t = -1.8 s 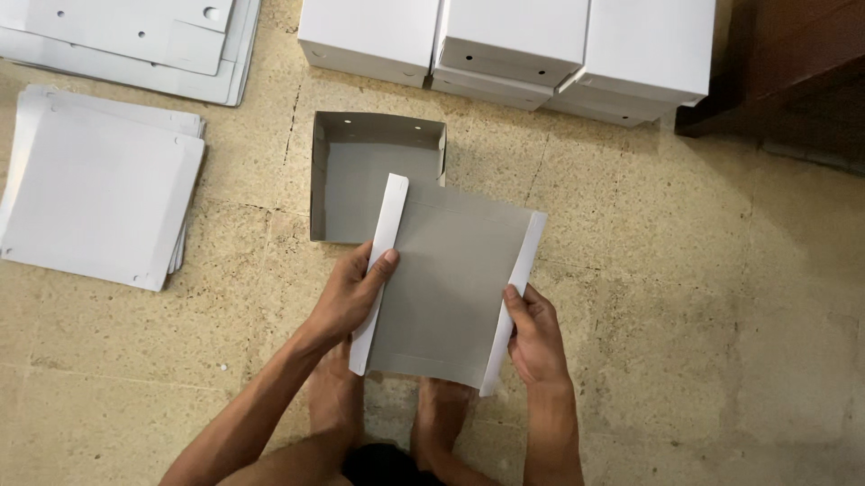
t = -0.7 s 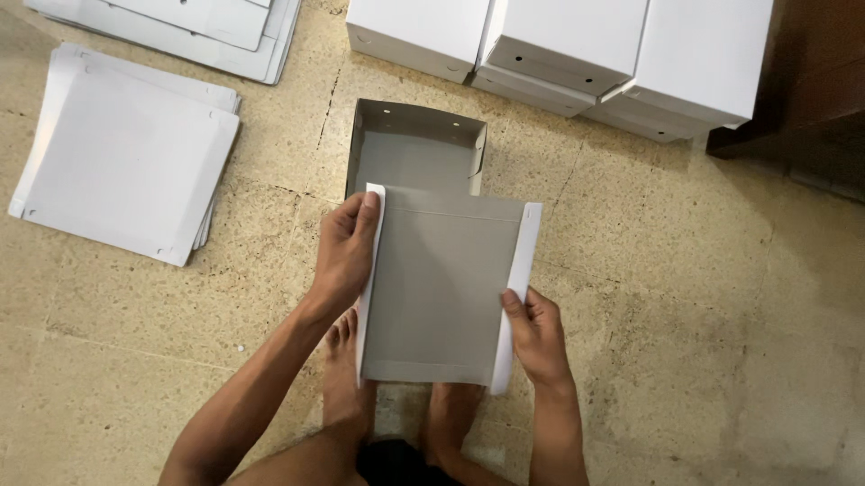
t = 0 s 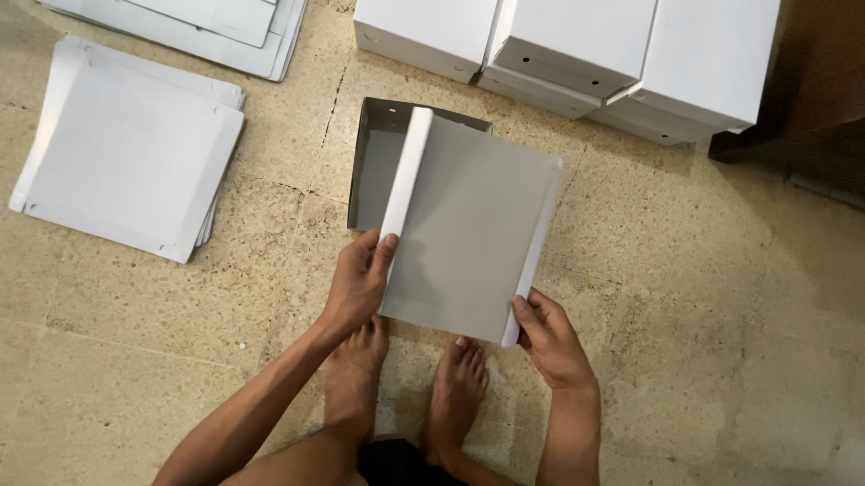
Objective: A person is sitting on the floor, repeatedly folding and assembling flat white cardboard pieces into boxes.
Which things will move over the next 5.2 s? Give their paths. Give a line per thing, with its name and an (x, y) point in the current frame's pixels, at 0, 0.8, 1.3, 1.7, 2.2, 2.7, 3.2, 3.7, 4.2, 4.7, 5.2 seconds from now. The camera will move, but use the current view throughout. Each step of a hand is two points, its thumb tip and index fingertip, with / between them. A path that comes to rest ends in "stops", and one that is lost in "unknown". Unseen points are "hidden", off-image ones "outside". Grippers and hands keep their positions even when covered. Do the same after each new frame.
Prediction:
shallow grey and white cardboard lid: (470, 228) (497, 210) (496, 218) (489, 339) (477, 343) (473, 329) (471, 324) (504, 322) (476, 294) (473, 273) (475, 274)
deep open grey cardboard box: (399, 165) (399, 165) (399, 165) (399, 165) (399, 165) (399, 165) (399, 165) (399, 165) (342, 134) (334, 130) (334, 130)
left hand: (389, 239)/(399, 257) (428, 260)/(409, 204) (414, 262)/(388, 209) (509, 303)/(531, 266) (532, 279)/(551, 276) (547, 279)/(544, 273) (541, 283)/(536, 265) (359, 197)/(342, 141) (273, 137)/(265, 110) (552, 243)/(527, 244) (549, 241)/(548, 239)
right hand: (517, 299)/(501, 292) (549, 288)/(533, 272) (559, 300)/(544, 298) (551, 298)/(544, 281) (550, 291)/(546, 286) (555, 282)/(546, 286) (547, 280)/(539, 284) (585, 287)/(578, 285) (558, 263)/(552, 262) (555, 243)/(549, 245) (553, 244)/(549, 246)

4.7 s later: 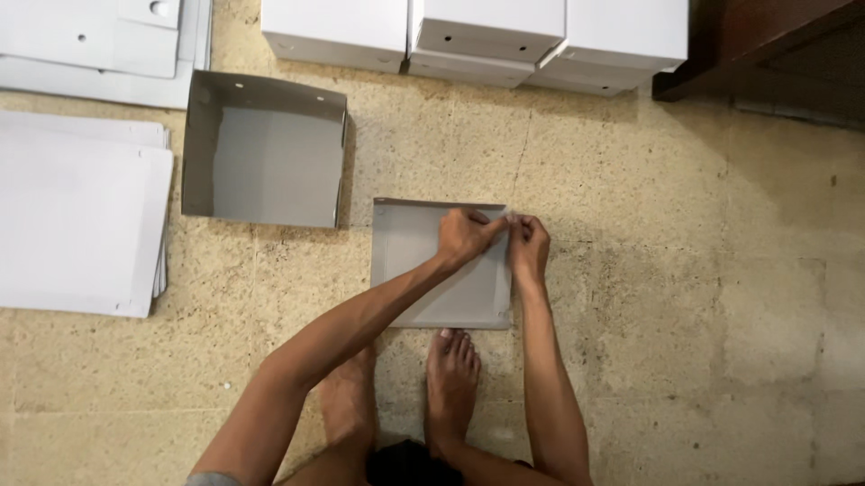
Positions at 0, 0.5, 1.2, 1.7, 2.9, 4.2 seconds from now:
left hand: (509, 218)/(487, 223) (507, 217)/(505, 214) (512, 222)/(510, 214) (515, 222)/(511, 217) (487, 235)/(513, 209) (381, 243)/(361, 213)

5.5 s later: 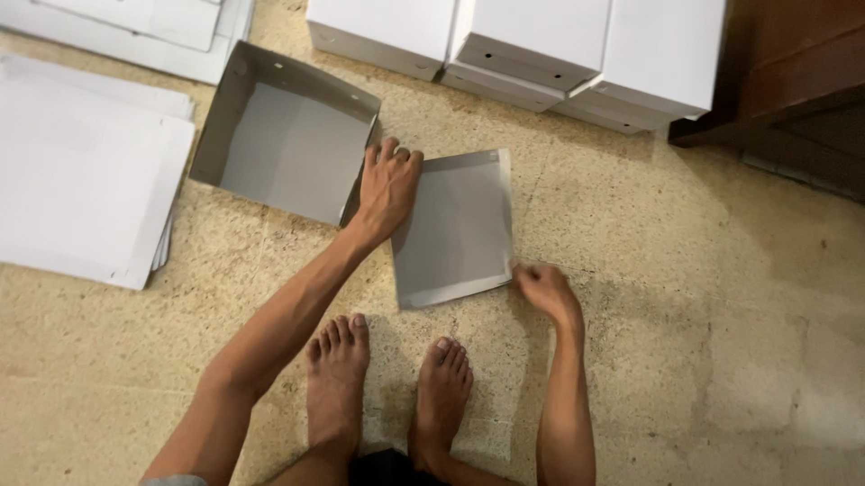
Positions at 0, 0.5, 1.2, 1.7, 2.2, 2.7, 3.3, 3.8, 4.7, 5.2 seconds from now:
shallow grey and white cardboard lid: (453, 228) (443, 254) (458, 228) (448, 207) (437, 203) (427, 197) (423, 194) (416, 193) (447, 217) (448, 218)
left hand: (404, 173)/(415, 166) (451, 185)/(447, 181) (497, 258)/(507, 240) (477, 290)/(471, 291) (467, 289)/(464, 289) (458, 284)/(455, 280) (457, 283)/(456, 282) (449, 280)/(449, 279) (436, 284)/(430, 271) (377, 257)/(377, 257)
right hand: (513, 278)/(517, 291) (521, 220)/(523, 210) (507, 279)/(507, 277) (491, 284)/(483, 288) (479, 280)/(476, 289) (465, 279)/(462, 281) (464, 275)/(457, 279) (457, 278)/(453, 279) (479, 291)/(475, 308) (480, 287)/(478, 303)

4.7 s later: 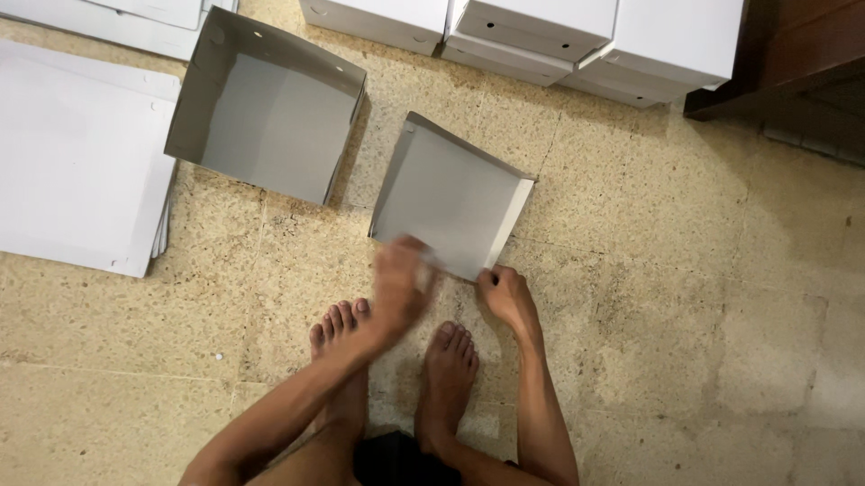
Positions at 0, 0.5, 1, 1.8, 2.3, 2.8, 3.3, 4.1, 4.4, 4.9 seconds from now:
shallow grey and white cardboard lid: (449, 198) (450, 200) (452, 206) (433, 233) (431, 233) (429, 234) (422, 238) (421, 241) (418, 241) (412, 241)
left hand: (438, 268)/(431, 255) (377, 241)/(377, 241) (371, 241)/(371, 243) (363, 283)/(355, 288) (364, 280)/(353, 290) (360, 285)/(349, 292) (358, 291)/(346, 300) (483, 189)/(494, 182) (487, 202)/(496, 195) (481, 188)/(486, 190)
right hand: (483, 275)/(479, 292) (484, 271)/(482, 287) (482, 281)/(482, 297) (475, 296)/(478, 308) (473, 299)/(475, 312) (472, 298)/(473, 312) (470, 299)/(473, 315) (492, 213)/(498, 220) (494, 212)/(492, 214) (489, 213)/(482, 215)

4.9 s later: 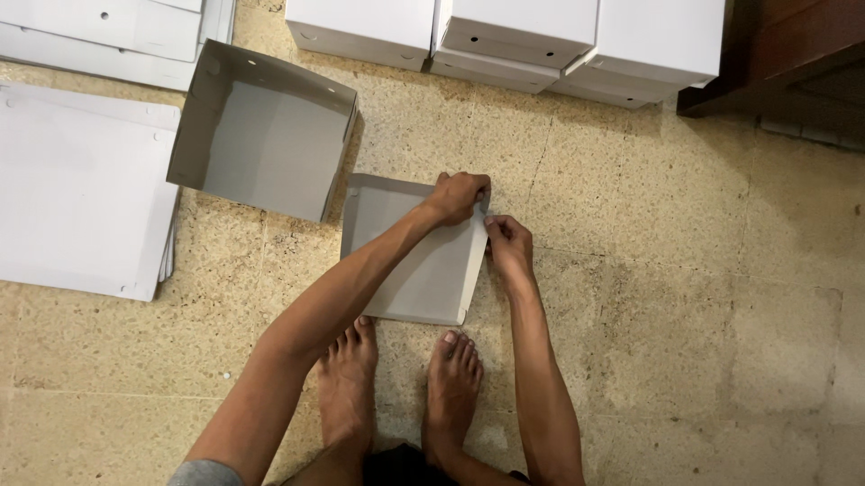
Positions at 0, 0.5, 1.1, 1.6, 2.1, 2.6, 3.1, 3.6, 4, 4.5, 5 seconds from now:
left hand: (479, 196)/(484, 198) (487, 215)/(484, 200) (479, 214)/(484, 208) (478, 216)/(479, 210) (475, 216)/(477, 212) (474, 216)/(476, 211) (475, 219)/(475, 217) (472, 221)/(474, 221) (471, 223)/(473, 220) (462, 227)/(473, 221) (454, 226)/(465, 216)
right hand: (487, 220)/(480, 222) (491, 216)/(484, 216) (486, 208)/(484, 210) (481, 210)/(478, 212) (476, 207)/(473, 205) (475, 211)/(474, 211) (473, 211)/(471, 211) (469, 218)/(469, 215) (468, 218)/(468, 217) (469, 225)/(466, 221) (466, 219)/(470, 229)

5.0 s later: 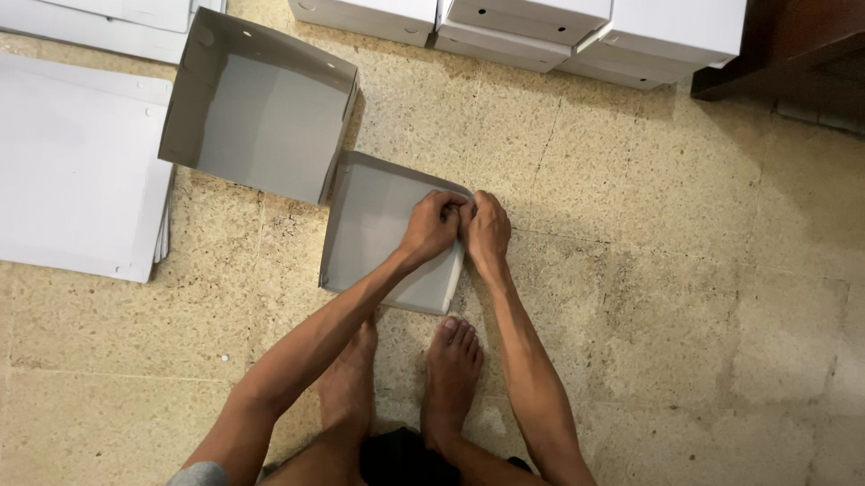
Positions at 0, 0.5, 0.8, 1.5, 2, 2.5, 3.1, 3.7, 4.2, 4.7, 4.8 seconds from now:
shallow grey and white cardboard lid: (396, 234) (394, 233) (393, 232) (402, 236) (449, 222) (460, 201) (460, 197) (456, 189) (451, 183) stops
left hand: (456, 213)/(467, 202) (455, 213)/(466, 205) (454, 213)/(466, 205) (463, 219)/(477, 213) (467, 241)/(469, 227) (471, 256)/(473, 235) (500, 288)/(492, 274) (491, 265)/(484, 265) (478, 264)/(472, 265) stops
right hand: (468, 206)/(472, 216) (472, 208)/(473, 221) (469, 209)/(473, 223) (479, 221)/(476, 210) (491, 280)/(488, 286) (485, 300)/(478, 317) (510, 270)/(500, 273) (505, 267)/(497, 269) (493, 264)/(483, 269) stops

